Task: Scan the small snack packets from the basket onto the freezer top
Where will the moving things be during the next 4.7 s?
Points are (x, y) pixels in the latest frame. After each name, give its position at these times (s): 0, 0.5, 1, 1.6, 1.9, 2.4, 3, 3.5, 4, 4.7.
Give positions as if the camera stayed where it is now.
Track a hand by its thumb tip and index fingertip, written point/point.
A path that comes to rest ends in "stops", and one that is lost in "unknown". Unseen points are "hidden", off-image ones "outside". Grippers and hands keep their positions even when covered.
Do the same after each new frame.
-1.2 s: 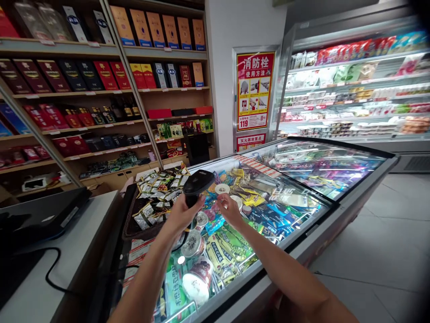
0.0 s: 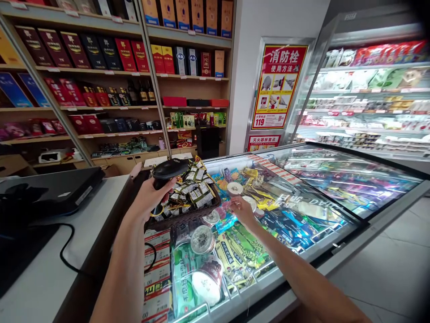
black handheld barcode scanner: (169, 170) (177, 171) (180, 171) (179, 176) (193, 176) (199, 181) (181, 173) (172, 171) (178, 174) (171, 170)
small black-and-gold snack packet: (201, 194) (198, 195) (199, 185) (220, 173) (230, 168) (229, 170) hidden hidden hidden hidden
left hand: (179, 180)/(170, 190) (188, 186)/(178, 188) (194, 189)/(182, 185) (188, 192)/(179, 194) (201, 190)/(192, 195) (207, 196)/(197, 198) (191, 185)/(182, 190) (181, 179)/(173, 188) (187, 182)/(179, 188) (188, 183)/(180, 183)
right hand: (230, 201)/(230, 201) (201, 186)/(209, 192) (207, 176)/(213, 184) (222, 162)/(229, 170) (233, 159)/(239, 167) (231, 160)/(237, 169) unknown

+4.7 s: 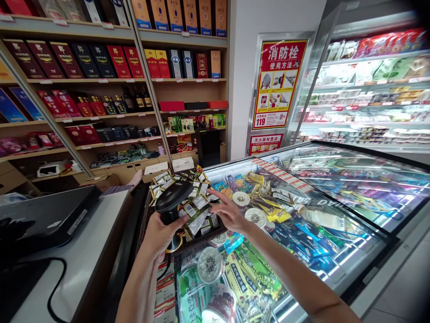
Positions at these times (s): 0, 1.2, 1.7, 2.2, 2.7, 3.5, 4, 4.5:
black handheld barcode scanner: (173, 197) (193, 204) (207, 211) (199, 207) (177, 202) (196, 206) (196, 207) (177, 202)
small black-and-gold snack packet: (198, 220) (221, 203) (239, 188) (252, 185) (283, 198) (283, 198) (283, 198) hidden
small black-and-gold snack packet: hidden hidden hidden hidden (213, 214) (227, 189) (226, 189) (259, 181)
left hand: (194, 214)/(184, 209) (202, 220)/(194, 221) (213, 227)/(204, 227) (207, 221)/(197, 226) (189, 214)/(179, 220) (204, 218)/(194, 222) (205, 219)/(194, 225) (190, 215)/(178, 223)
right hand: (215, 210)/(209, 215) (225, 190)/(226, 194) (243, 176)/(246, 181) (256, 177)/(258, 181) (213, 206)/(215, 199) (229, 185)/(230, 185) (230, 184)/(231, 184) (259, 181)/(264, 177)

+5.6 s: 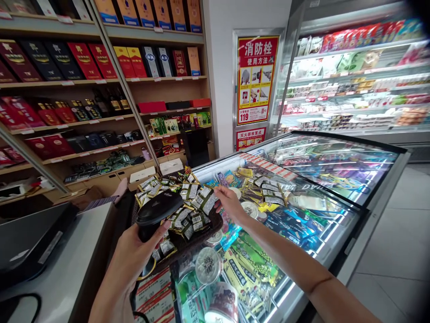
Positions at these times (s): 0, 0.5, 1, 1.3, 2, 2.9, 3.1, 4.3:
black handheld barcode scanner: (159, 210) (179, 210) (182, 210) (176, 210) (161, 211) (171, 210) (169, 210) (153, 210)
small black-and-gold snack packet: (207, 201) (220, 186) (219, 187) (248, 180) hidden hidden hidden hidden
small black-and-gold snack packet: hidden hidden hidden hidden (200, 201) (206, 189) (209, 187) hidden
left hand: (172, 222)/(163, 233) (190, 225)/(180, 234) (193, 225)/(183, 235) unknown
right hand: (212, 189)/(215, 196) (229, 177)/(230, 183) (227, 178)/(228, 183) (254, 174)/(252, 174) (212, 192)/(206, 194) (219, 185)/(220, 183) (220, 183)/(221, 181) (201, 205)/(191, 199)

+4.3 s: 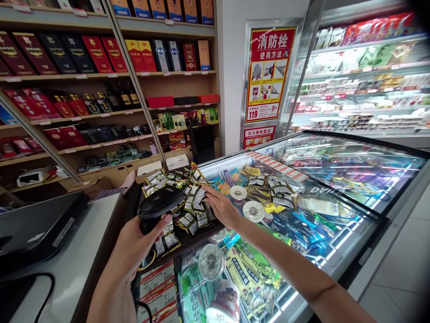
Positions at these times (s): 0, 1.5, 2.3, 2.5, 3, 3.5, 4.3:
black handheld barcode scanner: (160, 204) (171, 204) (170, 205) (170, 205) (173, 205) (180, 204) (157, 203)
small black-and-gold snack packet: (198, 197) (219, 180) hidden hidden hidden hidden hidden
small black-and-gold snack packet: hidden hidden (208, 191) (213, 187) (232, 174) (221, 185) (264, 181)
left hand: (173, 218)/(164, 226) (184, 217)/(173, 232) (182, 217)/(172, 228) (183, 216)/(174, 228) (187, 220)/(176, 229) (194, 218)/(183, 228) (172, 218)/(160, 230)
right hand: (207, 201)/(197, 195) (229, 184)/(224, 180) (213, 190)/(212, 189) (218, 190)/(224, 189) (231, 171)/(231, 174) (224, 175)/(223, 186) (241, 174)/(242, 176)

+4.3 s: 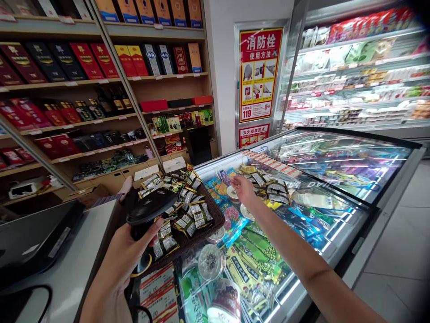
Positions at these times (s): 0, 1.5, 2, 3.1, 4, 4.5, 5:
black handheld barcode scanner: (151, 207) (149, 203) (168, 209) (160, 208) (162, 209) (182, 210) (184, 210)
small black-and-gold snack packet: (200, 214) (184, 210) (219, 190) hidden hidden hidden hidden
small black-and-gold snack packet: hidden hidden (191, 218) (191, 218) (189, 220) (219, 187) (218, 187)
left hand: (167, 221)/(155, 234) (174, 219)/(163, 220) (180, 222)/(174, 229) (172, 220)/(166, 224) (171, 219)/(168, 226) (190, 224)/(184, 228) (194, 223)/(187, 231)
right hand: (235, 174)/(236, 176) (198, 206)/(205, 214) (222, 173)/(232, 182) (243, 172)/(243, 172) (201, 215)/(198, 215) (227, 175)/(227, 177) (227, 177)/(226, 178)

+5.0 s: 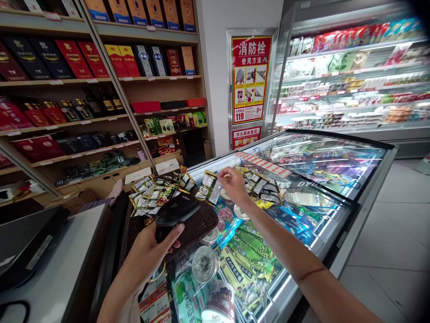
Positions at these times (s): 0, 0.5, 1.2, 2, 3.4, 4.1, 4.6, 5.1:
black handheld barcode scanner: (177, 212) (158, 211) (142, 213) (169, 212) (133, 215) (144, 213) (163, 215) (169, 217)
small black-and-gold snack packet: (210, 188) (240, 183) hidden hidden hidden hidden hidden hidden
small black-and-gold snack packet: hidden hidden (182, 203) (207, 193) hidden hidden hidden hidden
small black-and-gold snack packet: hidden hidden hidden hidden (185, 203) (188, 203) (207, 199) (210, 196)
left hand: (186, 225)/(180, 233) (168, 221)/(161, 231) (153, 219)/(147, 227) (180, 223)/(174, 232) (145, 221)/(141, 228) (156, 221)/(151, 227) (172, 227)/(166, 235) (179, 230)/(172, 233)
right hand: (220, 178)/(219, 179) (247, 175)/(241, 172) (180, 198)/(185, 195) (208, 187)/(213, 188) (191, 196)/(190, 197) (189, 210)/(191, 201) (213, 198)/(213, 192) (217, 197)/(214, 190)

